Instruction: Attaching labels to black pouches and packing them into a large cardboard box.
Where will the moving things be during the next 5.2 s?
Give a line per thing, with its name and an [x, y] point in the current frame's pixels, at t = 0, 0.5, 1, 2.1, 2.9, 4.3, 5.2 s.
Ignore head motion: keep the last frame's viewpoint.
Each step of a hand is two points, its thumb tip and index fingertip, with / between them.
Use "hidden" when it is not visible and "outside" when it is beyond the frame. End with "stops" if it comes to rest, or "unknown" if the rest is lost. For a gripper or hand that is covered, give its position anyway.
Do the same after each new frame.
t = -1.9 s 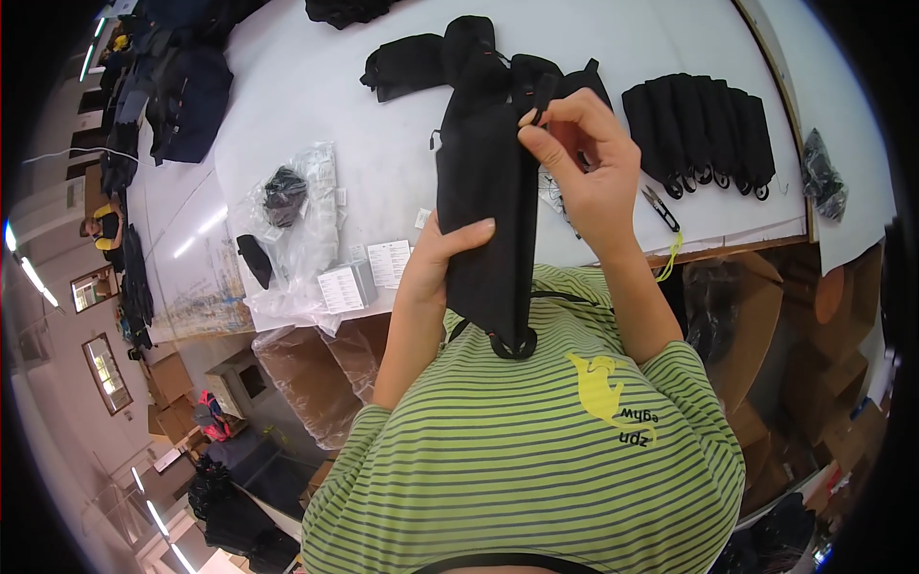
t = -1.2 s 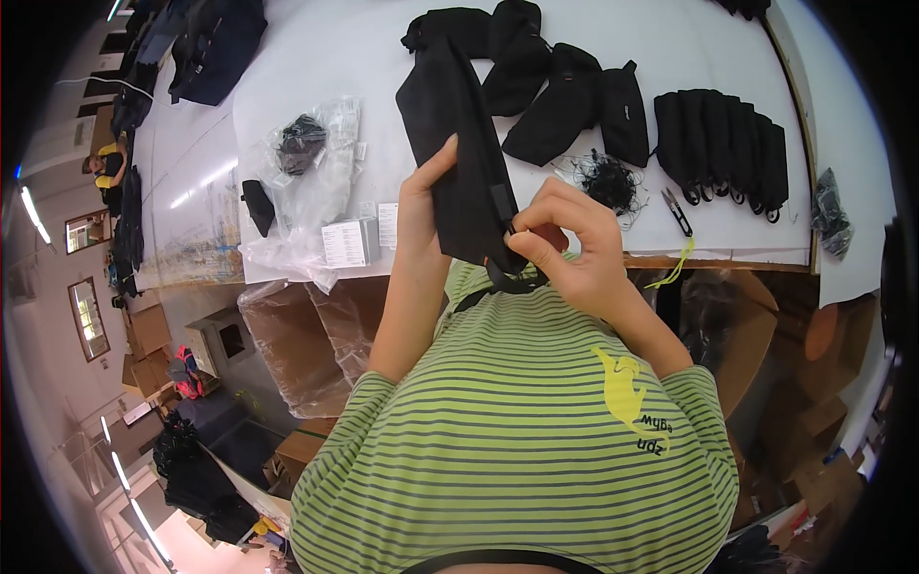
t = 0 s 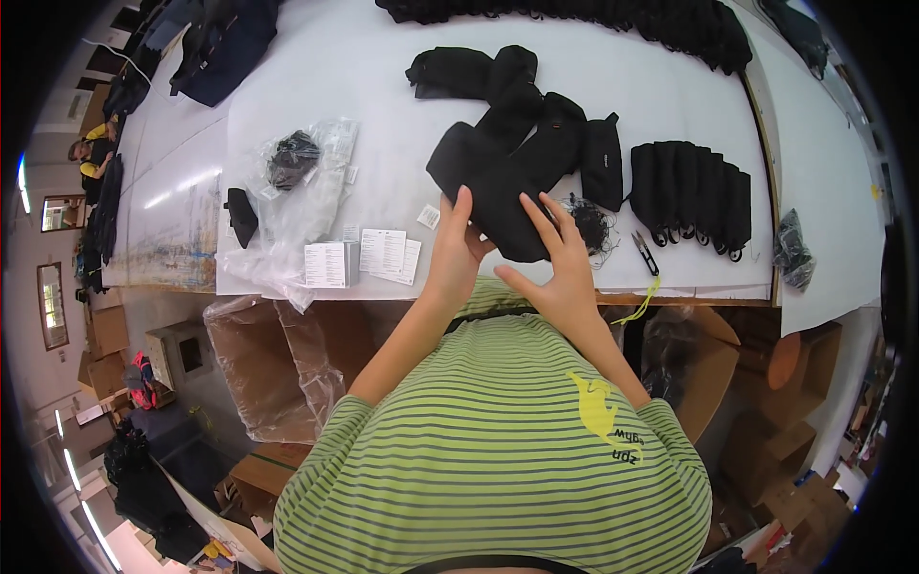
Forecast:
black zip pouch: [491, 189] [507, 236] [601, 220] [739, 214] [695, 147] outside hidden
stack of black pouches: [691, 195] [691, 195] [691, 195] [694, 192] [645, 127] outside hidden
loose pile of black pouches: [528, 112] [528, 112] [528, 112] [528, 112] [528, 112] [528, 112] [523, 138]
left hand: [460, 187]/[477, 174] [466, 211]/[457, 191] [443, 208]/[439, 200] [664, 211]/[642, 190] [624, 138]/[603, 117] outside [468, 95]/[462, 93]
right hand: [506, 265]/[533, 197] [542, 270]/[538, 225] [644, 232]/[644, 212] [747, 228]/[732, 231] [704, 166]/[687, 166] outside [529, 97]/[534, 80]

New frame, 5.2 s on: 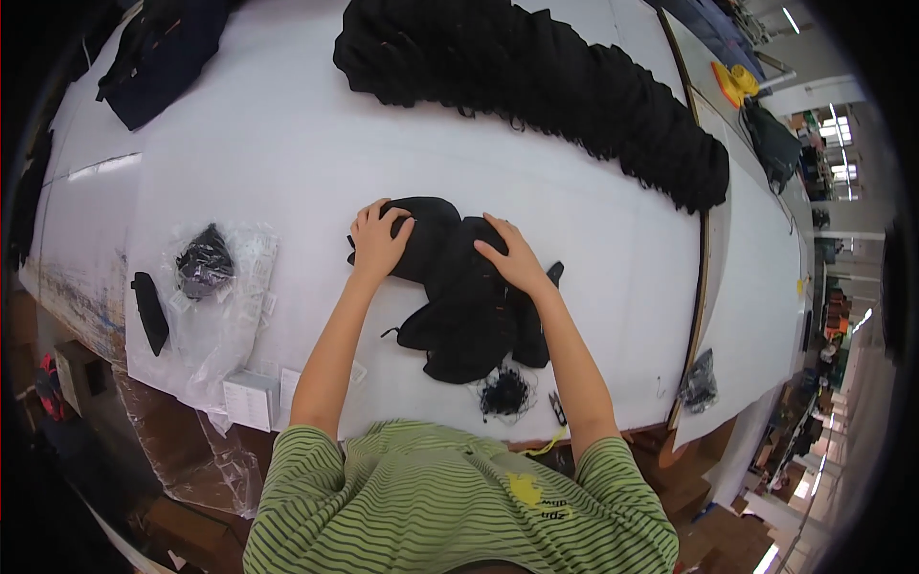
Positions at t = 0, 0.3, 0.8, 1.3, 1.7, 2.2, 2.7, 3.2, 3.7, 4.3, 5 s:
loose pile of black pouches: [462, 287] [459, 291] [483, 299] [483, 299] [483, 299] [483, 299] [483, 299] [483, 299] [483, 299] hidden hidden
bundle of black pouches: hidden hidden [526, 454] [526, 454] [526, 454] [503, 436] [521, 451] [554, 484] [628, 490] [427, 261] [430, 266]
clear plastic box liner: hidden hidden [553, 519] [536, 492] [562, 497] stops
left hand: [412, 223]/[406, 215] [381, 269]/[364, 245] [513, 447]/[520, 446] [423, 460]/[432, 441] [514, 426]/[514, 412] [517, 411]/[513, 388] [516, 427]/[516, 418] [560, 465]/[561, 458] [612, 436]/[612, 419] [357, 214]/[325, 193] [299, 378]/[280, 360]
right hand: [480, 244]/[490, 216] [554, 306]/[561, 285] [501, 484]/[504, 477] [411, 496]/[417, 487] [486, 467]/[471, 467] [485, 455]/[473, 448] [505, 454]/[490, 445] [522, 481]/[518, 469] [614, 494]/[606, 475] [486, 275]/[506, 293] [525, 398]/[537, 395]

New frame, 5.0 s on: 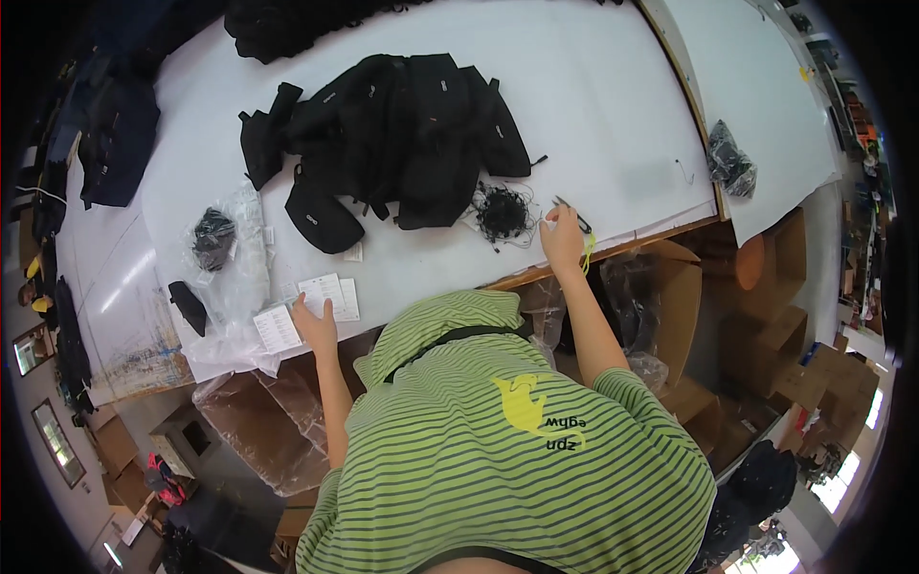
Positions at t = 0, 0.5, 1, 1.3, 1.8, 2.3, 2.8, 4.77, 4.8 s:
black tag string: hidden [533, 216] [568, 200] [563, 189] [563, 204] [586, 198] [609, 198] [457, 277] [454, 278]
thin stack of white printed tags: [322, 294] [322, 294] [327, 300] [313, 295] [392, 291] [384, 295] stops
left hand: [326, 302]/[303, 292] [330, 313]/[303, 300] [348, 311]/[319, 299] [320, 303]/[315, 305] [392, 294]/[379, 285] [306, 325]/[253, 325] [306, 324]/[250, 314] [418, 293]/[398, 278] [424, 295]/[405, 275]
right hand: [539, 226]/[549, 218] [536, 213]/[543, 216] [584, 196]/[591, 198] [577, 180]/[584, 184] [587, 197]/[585, 197] [613, 182]/[615, 181] [627, 178]/[628, 178] [459, 281]/[462, 277] [453, 286]/[457, 281]

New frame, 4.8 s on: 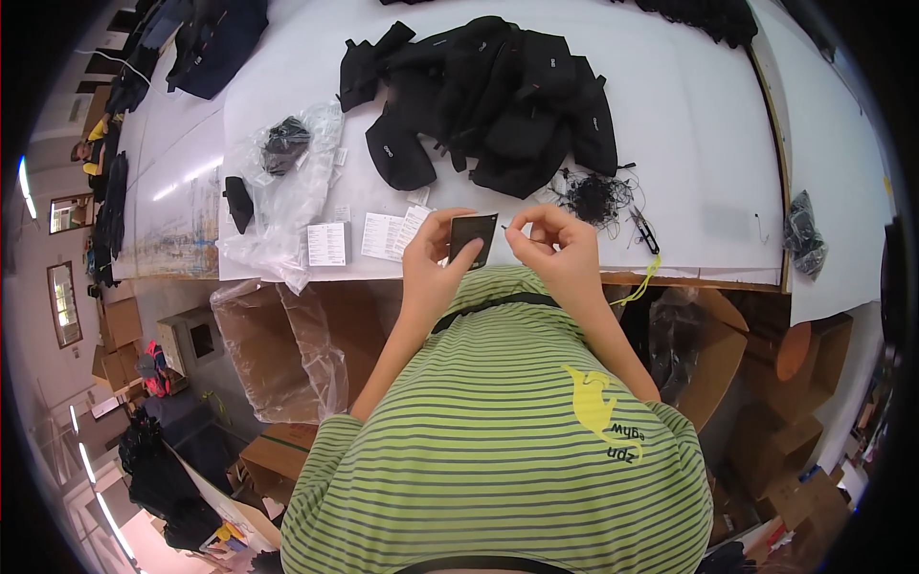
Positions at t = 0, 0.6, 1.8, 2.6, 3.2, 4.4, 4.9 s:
black tag string: [514, 230] [519, 236] [497, 217] [555, 181] [564, 140] [512, 218] [566, 270]
black hang tag: [472, 240] [483, 256] [496, 237] [523, 202] [583, 166] [548, 233] [572, 288]
black zip pouch: hidden hidden [533, 141] [533, 141] [533, 141] [534, 165] [548, 248]
left hand: [477, 243]/[465, 217] [488, 262]/[488, 230] [478, 265]/[493, 226] [555, 158]/[581, 165] [549, 117]/[531, 114] [472, 227]/[470, 223] [550, 280]/[547, 275]
right hand: [511, 237]/[516, 233] [513, 244]/[523, 235] [517, 245]/[513, 250] [549, 212]/[544, 220] [582, 179]/[582, 183] [583, 213]/[583, 200] [590, 254]/[587, 243]

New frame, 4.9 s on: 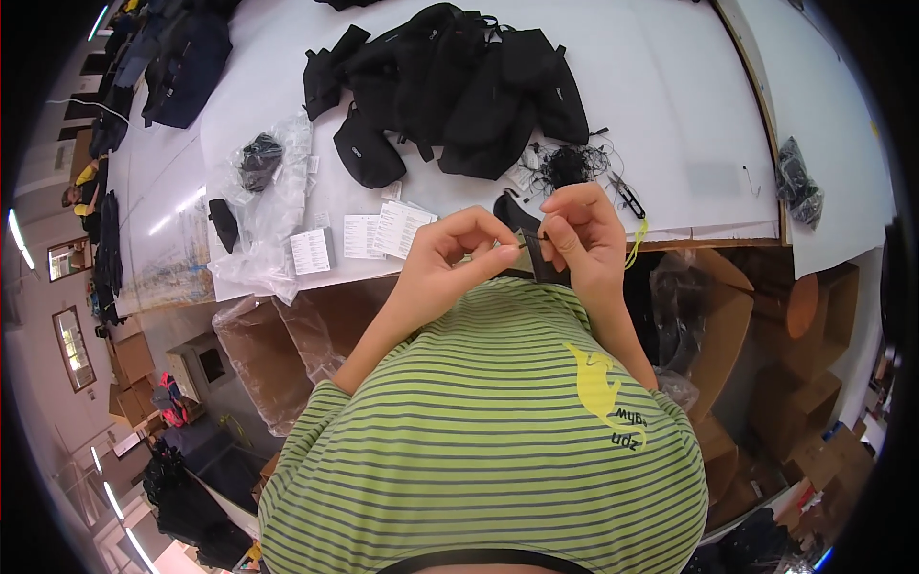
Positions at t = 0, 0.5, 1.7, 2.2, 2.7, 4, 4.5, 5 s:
black hang tag: [537, 258] [542, 271] [573, 294] hidden hidden hidden hidden hidden
black zip pouch: [517, 222] [521, 238] [505, 223] [481, 186] [474, 206] [486, 203] [513, 206] [530, 205]
small black card: hidden hidden hidden hidden hidden [620, 170] [631, 163] [557, 169]
left hand: [513, 253]/[510, 248] [515, 252]/[508, 247] [553, 294]/[555, 279] [471, 223]/[468, 206] [457, 240]/[462, 226] [490, 221]/[483, 208] [515, 221]/[510, 212] [511, 218]/[508, 200]
right hand: [551, 219]/[547, 208] [537, 221]/[535, 208] [518, 240]/[528, 226] [528, 193]/[536, 189] [518, 213]/[527, 206] [631, 172]/[624, 177] [641, 157]/[625, 165] [556, 175]/[574, 185]

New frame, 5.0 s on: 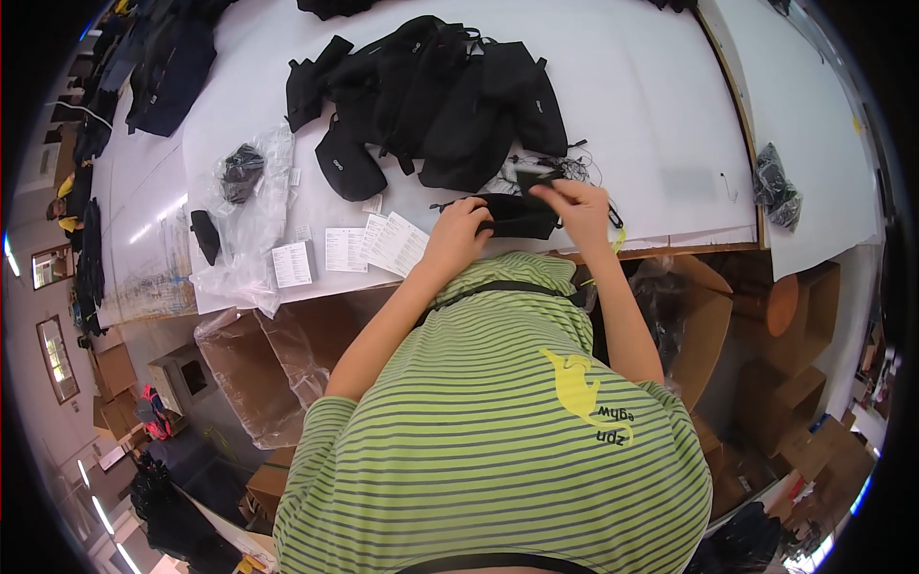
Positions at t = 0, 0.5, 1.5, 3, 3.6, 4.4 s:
black zip pouch: [510, 217] [498, 224] [476, 215] [446, 223] [415, 205] [401, 202]
small white sachet: [372, 204] [372, 204] [402, 164] hidden hidden hidden
left hand: [491, 230]/[488, 213] [498, 228]/[490, 225] [396, 168]/[390, 170] [445, 220]/[445, 197] [409, 193]/[423, 187] [393, 175]/[412, 188]
right hand: [536, 189]/[553, 198] [515, 242]/[521, 224] [509, 228]/[516, 219] [469, 152]/[461, 132] [459, 233]/[467, 223] [438, 264]/[436, 257]

